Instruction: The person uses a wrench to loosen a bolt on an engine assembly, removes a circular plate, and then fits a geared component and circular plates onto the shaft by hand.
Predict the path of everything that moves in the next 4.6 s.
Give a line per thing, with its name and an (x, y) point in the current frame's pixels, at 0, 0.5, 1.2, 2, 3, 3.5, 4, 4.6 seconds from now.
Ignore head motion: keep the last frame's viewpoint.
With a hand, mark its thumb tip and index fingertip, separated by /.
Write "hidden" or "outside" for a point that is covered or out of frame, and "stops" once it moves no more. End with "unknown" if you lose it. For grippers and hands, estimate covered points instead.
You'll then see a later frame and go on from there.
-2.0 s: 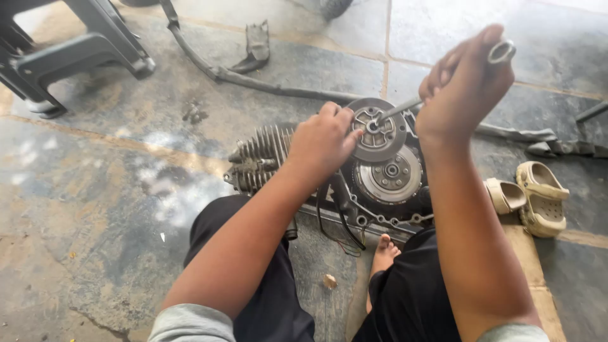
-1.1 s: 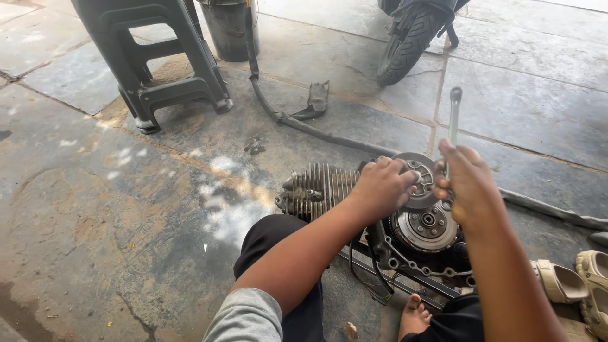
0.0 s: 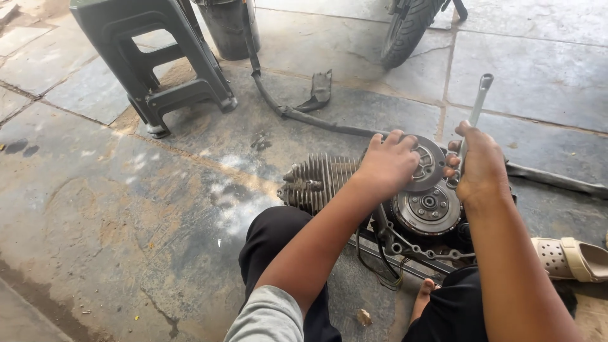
short ring wrench: (470, 128) (478, 131) (479, 129) (442, 133) outside outside outside hidden
small ribbed circular cover plate: (420, 163) (418, 167) (428, 128) (409, 136) outside outside outside hidden
large dark metal rotor disc: (417, 164) (417, 164) (417, 164) (417, 164) (417, 164) (417, 164) (417, 164) (390, 153)
left hand: (407, 181)/(410, 163) (401, 186)/(411, 159) (419, 138)/(417, 123) (398, 140)/(393, 136) unknown
right hand: (466, 124)/(456, 129) (471, 127)/(461, 134) (468, 124)/(461, 132) (417, 141)/(421, 140) outside outside outside (382, 146)/(397, 141)

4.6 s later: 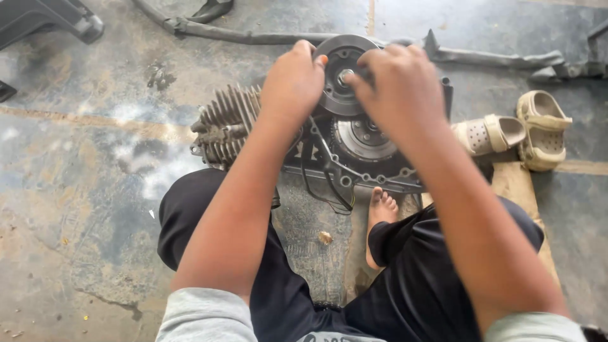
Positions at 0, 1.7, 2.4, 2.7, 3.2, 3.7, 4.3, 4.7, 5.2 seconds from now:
long ring wrench: hidden (500, 281) (449, 119) (421, 111) (411, 167) (352, 164) (334, 155) (347, 155) (361, 168)
large dark metal rotor disc: (346, 76) hidden (386, 65) (395, 62) (397, 72) (384, 79) (378, 77) (367, 66) (371, 81)
right hand: (347, 75)/(364, 65) (494, 282)/(490, 279) (455, 148)/(450, 104) (422, 156)/(417, 114) (402, 195)/(409, 151) (350, 159)/(343, 156) (336, 147)/(326, 146) (338, 157)/(335, 160) (347, 201)/(353, 176)

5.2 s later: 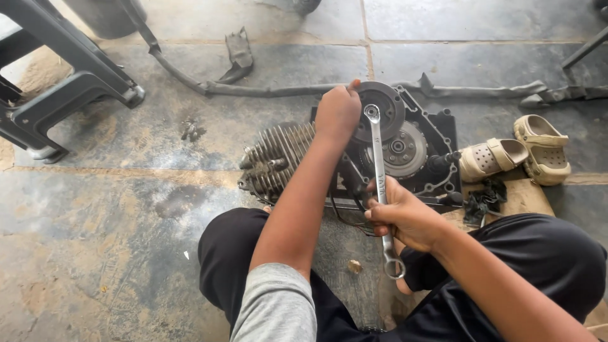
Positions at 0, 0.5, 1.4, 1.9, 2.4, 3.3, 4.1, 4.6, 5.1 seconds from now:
long ring wrench: (382, 185) (420, 171) (522, 238) (511, 304) (572, 286) hidden hidden hidden hidden
large dark metal rotor disc: (372, 112) (364, 118) hidden hidden (380, 136) hidden (359, 122) (366, 123) (359, 123)
left hand: (356, 86)/(349, 102) (367, 76)/(350, 88) unknown
right hand: (373, 216)/(374, 193) (419, 184)/(421, 187) (511, 250)/(510, 258) (496, 305)/(497, 309) (559, 288)/(566, 283) (350, 122)/(349, 111) (362, 122)/(369, 120) (364, 125)/(374, 118) (358, 127)/(351, 117)

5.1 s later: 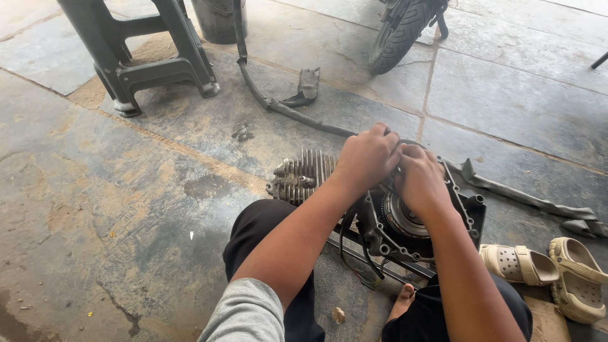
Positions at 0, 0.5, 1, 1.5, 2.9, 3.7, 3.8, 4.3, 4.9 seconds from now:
left hand: (401, 147)/(392, 143) (401, 142)/(392, 133) (401, 141)/(392, 130) (403, 144)/(395, 134) (404, 152)/(394, 141) stops
right hand: (399, 169)/(396, 160) (404, 169)/(415, 167) (396, 174)/(398, 166) (398, 175)/(416, 168) (398, 176)/(408, 164) (399, 176)/(409, 166) (400, 176)/(410, 164) (399, 175)/(409, 163) (397, 177)/(404, 167)

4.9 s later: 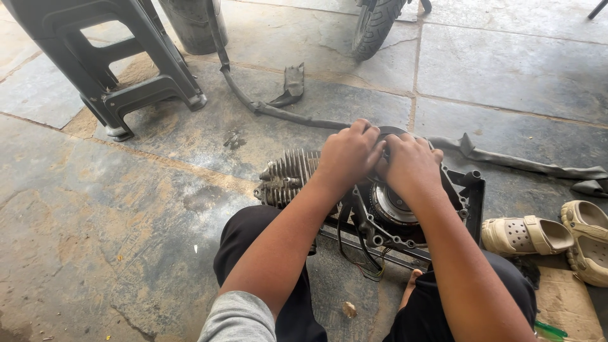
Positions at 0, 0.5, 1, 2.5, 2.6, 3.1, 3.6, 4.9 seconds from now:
right hand: (382, 164)/(389, 152) (386, 166)/(386, 151) (381, 164)/(386, 152) (381, 164)/(389, 155) (382, 162)/(385, 155) (379, 154)/(385, 156) (364, 157)/(370, 153) (375, 163)/(381, 157)

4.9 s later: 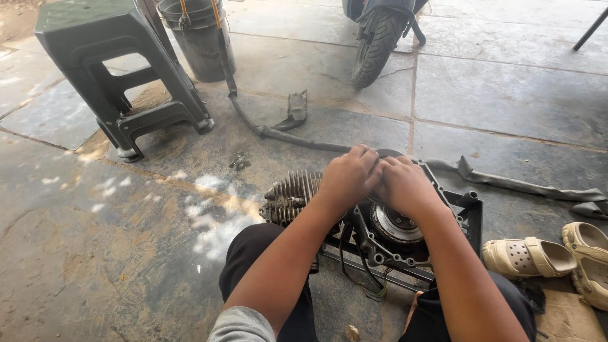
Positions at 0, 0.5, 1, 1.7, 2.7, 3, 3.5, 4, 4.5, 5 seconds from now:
right hand: (377, 182)/(382, 177) (380, 176)/(384, 168) (380, 177)/(389, 177) (380, 178)/(388, 172) (387, 170)/(393, 171) (388, 179)/(389, 178) (389, 173)/(394, 171) (391, 170)/(394, 170) (386, 175)/(391, 169) (380, 182)/(384, 169)

